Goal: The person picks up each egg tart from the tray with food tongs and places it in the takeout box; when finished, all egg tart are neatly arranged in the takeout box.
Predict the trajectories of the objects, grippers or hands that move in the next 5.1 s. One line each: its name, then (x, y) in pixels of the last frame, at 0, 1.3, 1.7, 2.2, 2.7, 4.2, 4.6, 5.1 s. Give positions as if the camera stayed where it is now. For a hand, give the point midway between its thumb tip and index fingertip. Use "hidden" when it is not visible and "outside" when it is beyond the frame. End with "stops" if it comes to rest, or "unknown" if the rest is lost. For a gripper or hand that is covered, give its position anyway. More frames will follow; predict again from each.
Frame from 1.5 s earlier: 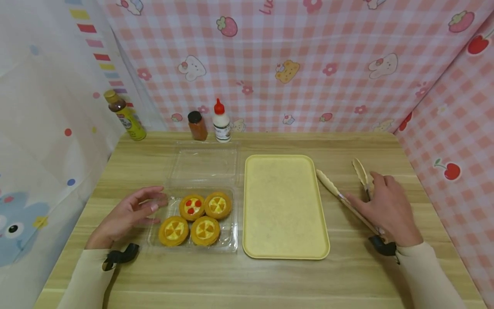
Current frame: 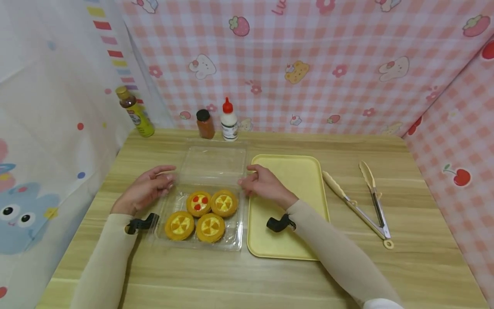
clear plastic takeout box: (204, 205) (203, 202) (201, 203) (200, 207) (199, 212) (197, 219) (196, 220) (197, 213)
left hand: (176, 171) (160, 168) (160, 171) (162, 174) (162, 180) (153, 214) (151, 223) (155, 216)
right hand: (241, 173) (242, 168) (241, 168) (240, 172) (239, 176) (240, 214) (239, 225) (238, 218)

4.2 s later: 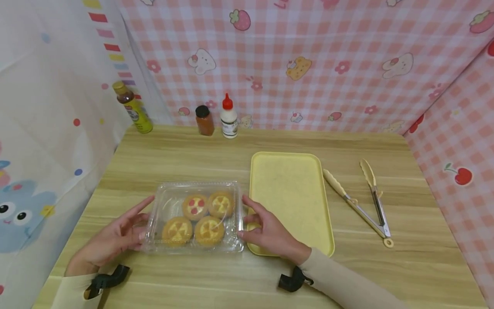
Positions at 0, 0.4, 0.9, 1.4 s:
right hand: (240, 212) (239, 223) (238, 216) (237, 214)

